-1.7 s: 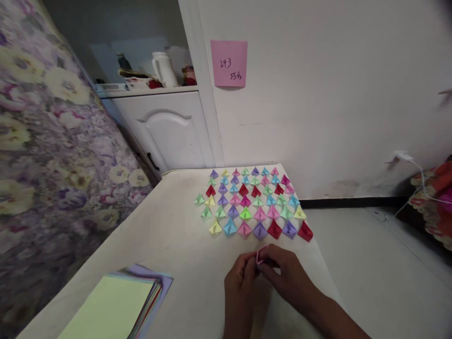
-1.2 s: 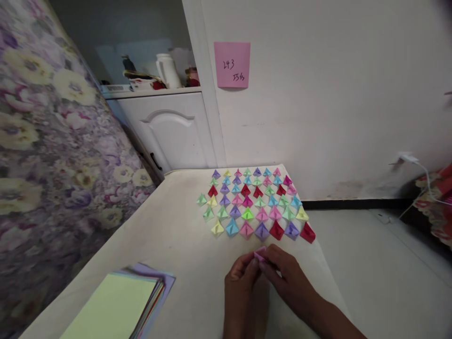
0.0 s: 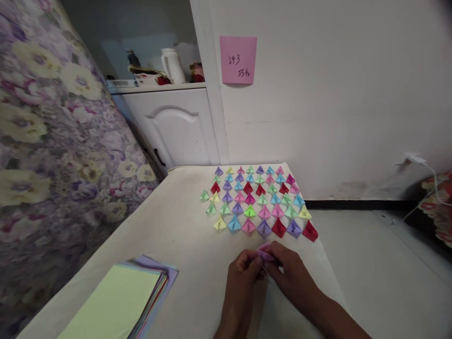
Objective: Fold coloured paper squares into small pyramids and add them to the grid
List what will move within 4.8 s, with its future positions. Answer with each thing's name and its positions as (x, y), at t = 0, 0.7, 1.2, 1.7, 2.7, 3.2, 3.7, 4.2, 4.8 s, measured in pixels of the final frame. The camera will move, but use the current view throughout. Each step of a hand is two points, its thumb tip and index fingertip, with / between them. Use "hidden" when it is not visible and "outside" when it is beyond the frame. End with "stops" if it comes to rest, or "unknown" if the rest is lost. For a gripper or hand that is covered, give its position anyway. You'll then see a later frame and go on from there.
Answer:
pink folded paper pyramid: (265, 252) (263, 250) (267, 255) (271, 259) (268, 258) (265, 258) (266, 259) (263, 258) (256, 255)
left hand: (263, 257)/(266, 261) (263, 255)/(264, 261) (270, 257)/(272, 266) (268, 256)/(274, 277) (270, 260)/(271, 276) (271, 260)/(271, 275) (272, 260)/(272, 278) (263, 259)/(270, 274) (254, 256)/(263, 267)
right hand: (266, 260)/(261, 262) (266, 253)/(263, 248) (269, 251)/(271, 256) (271, 249)/(275, 258) (274, 251)/(273, 248) (272, 257)/(270, 252) (271, 258)/(274, 261) (266, 257)/(272, 267) (266, 265)/(256, 270)

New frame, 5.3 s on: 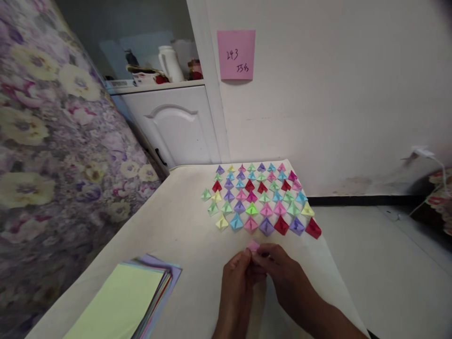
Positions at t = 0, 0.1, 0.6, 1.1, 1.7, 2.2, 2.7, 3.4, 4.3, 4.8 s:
pink folded paper pyramid: (254, 250) (255, 251) (264, 252) (264, 254) (267, 258) (265, 258) (264, 257) (261, 258) (264, 255) (267, 249)
left hand: (252, 250)/(261, 256) (253, 249)/(260, 257) (263, 253)/(266, 264) (264, 254)/(265, 267) (265, 255)/(271, 266) (263, 254)/(269, 264) (261, 253)/(262, 262) (259, 252)/(260, 255) (264, 258)/(266, 251) (267, 257)/(268, 255)
right hand: (266, 267)/(250, 257) (269, 261)/(256, 258) (264, 260)/(270, 259) (268, 255)/(267, 252) (269, 251)/(275, 259) (268, 253)/(273, 256) (267, 255)/(268, 259) (262, 256)/(264, 261) (265, 257)/(266, 259) (269, 251)/(271, 254)

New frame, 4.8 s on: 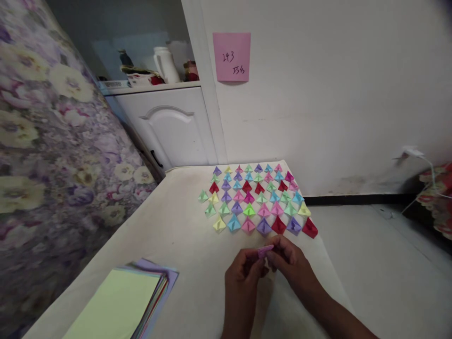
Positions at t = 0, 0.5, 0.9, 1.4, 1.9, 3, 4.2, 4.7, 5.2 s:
pink folded paper pyramid: (265, 250) (265, 253) (263, 254) (263, 251) (263, 253) (262, 255) (263, 260) (262, 259) (265, 261)
left hand: (265, 258)/(266, 257) (257, 254)/(264, 253) (260, 256)/(255, 248) (259, 258)/(259, 256) (261, 260)/(263, 256) (259, 256)/(260, 255) (262, 263)/(264, 263) (260, 260)/(262, 263) (260, 263)/(266, 265)
right hand: (266, 252)/(269, 255) (267, 254)/(270, 255) (265, 256)/(267, 257) (266, 256)/(267, 258) (266, 254)/(267, 257) (264, 258)/(266, 260) (271, 258)/(271, 265) (268, 256)/(270, 256) (275, 256)/(272, 257)

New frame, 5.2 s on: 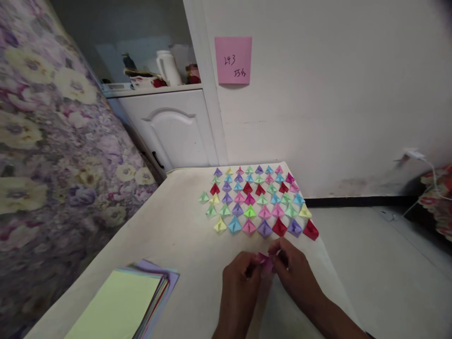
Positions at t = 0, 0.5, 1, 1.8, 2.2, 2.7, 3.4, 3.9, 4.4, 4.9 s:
pink folded paper pyramid: (266, 263) (266, 262) (263, 261) (264, 260) (263, 265) (261, 262) (262, 264) (260, 269) stops
left hand: (261, 265)/(267, 267) (260, 265)/(267, 266) (260, 267)/(267, 268) (255, 265)/(263, 263) (264, 264)/(265, 260) (255, 273)/(261, 260) (255, 267)/(265, 268) (253, 277)/(259, 281) (250, 275)/(260, 272) (251, 273)/(262, 272)
right hand: (276, 258)/(273, 259) (277, 257)/(267, 261) (272, 265)/(265, 269) (272, 261)/(269, 267) (272, 264)/(266, 268) (272, 267)/(266, 269) (271, 267)/(267, 272) (271, 271)/(268, 276) (265, 272)/(267, 274) (264, 269)/(266, 271)

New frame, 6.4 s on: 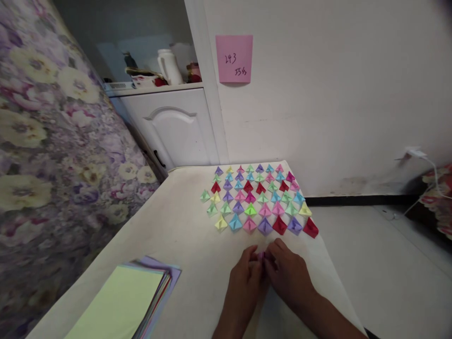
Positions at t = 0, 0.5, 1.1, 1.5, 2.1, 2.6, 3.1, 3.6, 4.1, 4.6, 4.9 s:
pink folded paper pyramid: (261, 257) (255, 258) (257, 260) (259, 261) (262, 273) (262, 272) (264, 273) (257, 268) (261, 269) (263, 276) (263, 277)
left hand: (259, 261)/(260, 248) (255, 263)/(257, 248) (259, 270)/(261, 252) (261, 264)/(270, 264) (261, 263)/(270, 281) (259, 261)/(268, 277) (259, 262)/(266, 276) (252, 253)/(257, 261) (254, 258)/(260, 262) (257, 262)/(264, 267) (258, 261)/(261, 271)
right hand: (270, 258)/(269, 262) (265, 262)/(261, 269) (265, 264)/(258, 270) (266, 264)/(265, 266) (266, 263)/(264, 265) (269, 263)/(266, 266) (267, 259)/(265, 264) (263, 256)/(263, 264) (263, 255)/(266, 263) (261, 258)/(265, 264) (261, 260)/(264, 263)

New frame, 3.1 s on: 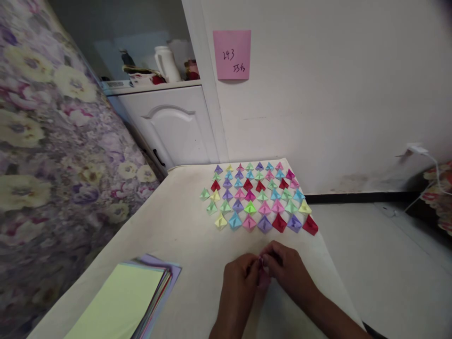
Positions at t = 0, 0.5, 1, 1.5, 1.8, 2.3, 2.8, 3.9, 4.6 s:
pink folded paper pyramid: (263, 270) (256, 265) (260, 267) (263, 273) (262, 274) (261, 277) (258, 279) (256, 274) (256, 273)
left hand: (258, 260)/(265, 274) (251, 251)/(257, 259) (253, 256)/(259, 260) (257, 259)/(263, 265) (257, 259)/(260, 268) (257, 260)/(260, 268) (257, 265)/(256, 271) (246, 273)/(251, 285) (246, 275)/(253, 280)
right hand: (266, 257)/(264, 262) (262, 254)/(262, 261) (262, 253)/(265, 261) (260, 256)/(265, 262) (260, 258)/(263, 260) (260, 259)/(262, 262) (261, 269)/(263, 270) (275, 271)/(272, 276) (276, 268)/(272, 275)

